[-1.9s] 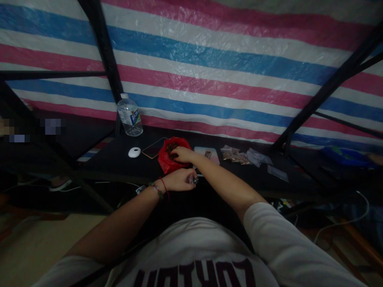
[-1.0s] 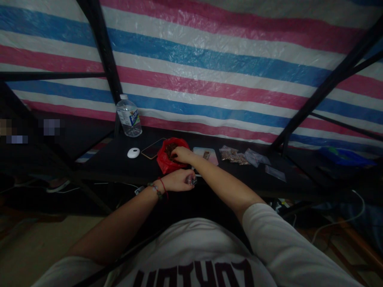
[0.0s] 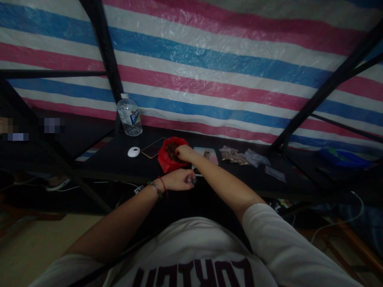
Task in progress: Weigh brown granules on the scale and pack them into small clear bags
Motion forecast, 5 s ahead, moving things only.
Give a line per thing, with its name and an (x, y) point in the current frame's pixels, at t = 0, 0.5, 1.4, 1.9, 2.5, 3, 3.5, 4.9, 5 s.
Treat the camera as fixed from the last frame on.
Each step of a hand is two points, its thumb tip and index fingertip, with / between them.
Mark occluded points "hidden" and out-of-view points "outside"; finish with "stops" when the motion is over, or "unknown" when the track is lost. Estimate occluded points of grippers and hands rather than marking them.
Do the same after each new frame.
small crumpled clear plastic bag: (191, 180) (191, 180) (191, 179) (190, 178) (190, 178) (189, 178) (193, 175) (200, 183) (200, 183)
left hand: (192, 186)/(194, 182) (192, 186)/(193, 182) (192, 185)/(193, 181) (192, 186)/(193, 181) (192, 185)/(193, 181) (193, 185)/(193, 180) (197, 183)/(196, 175) (202, 191)/(203, 182) (203, 191)/(202, 180)
right hand: (179, 156)/(175, 156) (180, 155)/(177, 155) (209, 150)/(207, 149) (208, 149)/(206, 149) (209, 149)/(207, 148) (214, 145)/(212, 144) (227, 160)/(222, 155) (202, 189)/(199, 185) (203, 185)/(199, 182)

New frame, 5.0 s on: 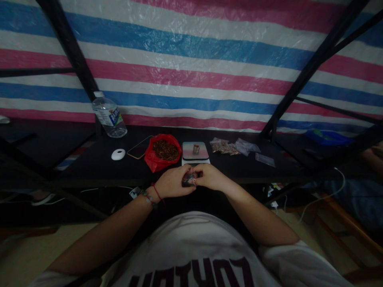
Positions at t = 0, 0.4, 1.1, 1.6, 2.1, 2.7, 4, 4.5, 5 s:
small crumpled clear plastic bag: (189, 179) (175, 160) (178, 166) (177, 165) (177, 166) (176, 166) (181, 173) stops
left hand: (193, 187)/(192, 176) (181, 166)/(178, 160) (183, 171)/(179, 168) (182, 171)/(179, 168) (182, 171)/(179, 169) (182, 170)/(179, 169) (186, 181)/(187, 170) stops
right hand: (192, 181)/(188, 178) (213, 151)/(210, 151) (170, 156)/(165, 154) (170, 152)/(166, 152) (168, 150)/(166, 150) (183, 139)/(180, 138) (189, 142)/(184, 141) (170, 155)/(166, 155) (171, 152)/(167, 154)

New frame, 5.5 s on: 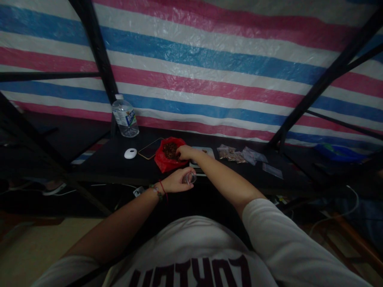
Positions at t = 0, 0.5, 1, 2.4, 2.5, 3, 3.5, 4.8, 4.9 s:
small crumpled clear plastic bag: (189, 178) (190, 178) (189, 178) (188, 176) (188, 176) (188, 176) (188, 177) (184, 170) (183, 169)
left hand: (193, 187)/(195, 177) (193, 187)/(195, 178) (193, 187)/(195, 179) (192, 185)/(194, 177) (192, 185)/(194, 177) (192, 185)/(194, 178) (193, 185)/(194, 179) (189, 175)/(189, 170) (189, 174)/(189, 169)
right hand: (180, 159)/(176, 157) (179, 156)/(175, 156) (188, 147)/(185, 146) (207, 148)/(203, 148) (205, 150)/(203, 149) (206, 150)/(204, 151) (204, 153)/(203, 148) (221, 153)/(220, 151) (225, 159)/(222, 157)

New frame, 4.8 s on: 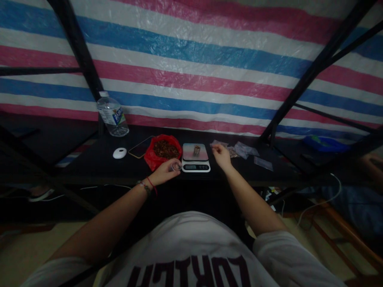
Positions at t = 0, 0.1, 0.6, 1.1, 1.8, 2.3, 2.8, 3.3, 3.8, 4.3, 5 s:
small clear bag of brown granules: (197, 151) (197, 151) (197, 151) (197, 151) (197, 151) (198, 149) (212, 143) (218, 145) (216, 147) (216, 151) (214, 151)
small crumpled clear plastic bag: (175, 167) (174, 166) (174, 167) (174, 167) (174, 166) (173, 165) (172, 162) (173, 157) (172, 161) stops
left hand: (180, 172)/(181, 167) (180, 171)/(180, 166) (180, 173)/(181, 166) (180, 173)/(181, 167) (180, 173)/(180, 166) (178, 170)/(179, 164) (178, 167)/(178, 162) (179, 160)/(180, 156) (179, 165)/(178, 163) stops
right hand: (213, 149)/(212, 147) (217, 154)/(215, 153) (217, 158)/(213, 156) (216, 158)/(213, 157) (217, 157)/(213, 155) (196, 151)/(196, 143) (209, 137)/(211, 131) (217, 145)/(220, 139) (217, 151)/(219, 145) (212, 155)/(213, 149) (211, 155)/(213, 150)

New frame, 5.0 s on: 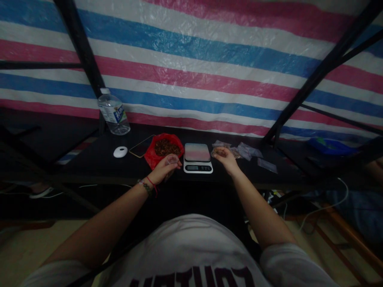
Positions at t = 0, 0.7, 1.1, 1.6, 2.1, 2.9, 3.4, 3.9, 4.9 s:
small clear bag of brown granules: (218, 151) (212, 151) (200, 152) (200, 152) (200, 152) (198, 150) (175, 144) (173, 143) (177, 140)
right hand: (214, 155)/(216, 150) (209, 153)/(210, 148) (201, 152)/(203, 145) (217, 156)/(222, 163) (216, 157)/(221, 164) (196, 150)/(195, 143) (176, 148)/(173, 141) (173, 146)/(172, 139) (176, 142)/(175, 134)

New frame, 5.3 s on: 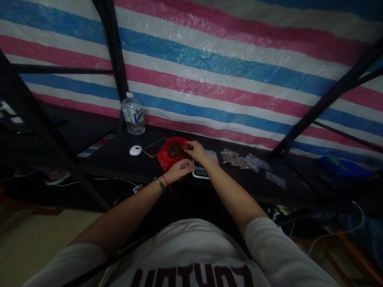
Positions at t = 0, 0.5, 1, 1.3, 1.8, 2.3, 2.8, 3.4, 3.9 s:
small clear bag of brown granules: (187, 147) (196, 142) (224, 154) (224, 157) (215, 157) (211, 158) stops
right hand: (186, 151)/(184, 143) (191, 146)/(193, 139) (221, 154)/(223, 148) (222, 157)/(222, 152) (211, 158)/(213, 151) unknown

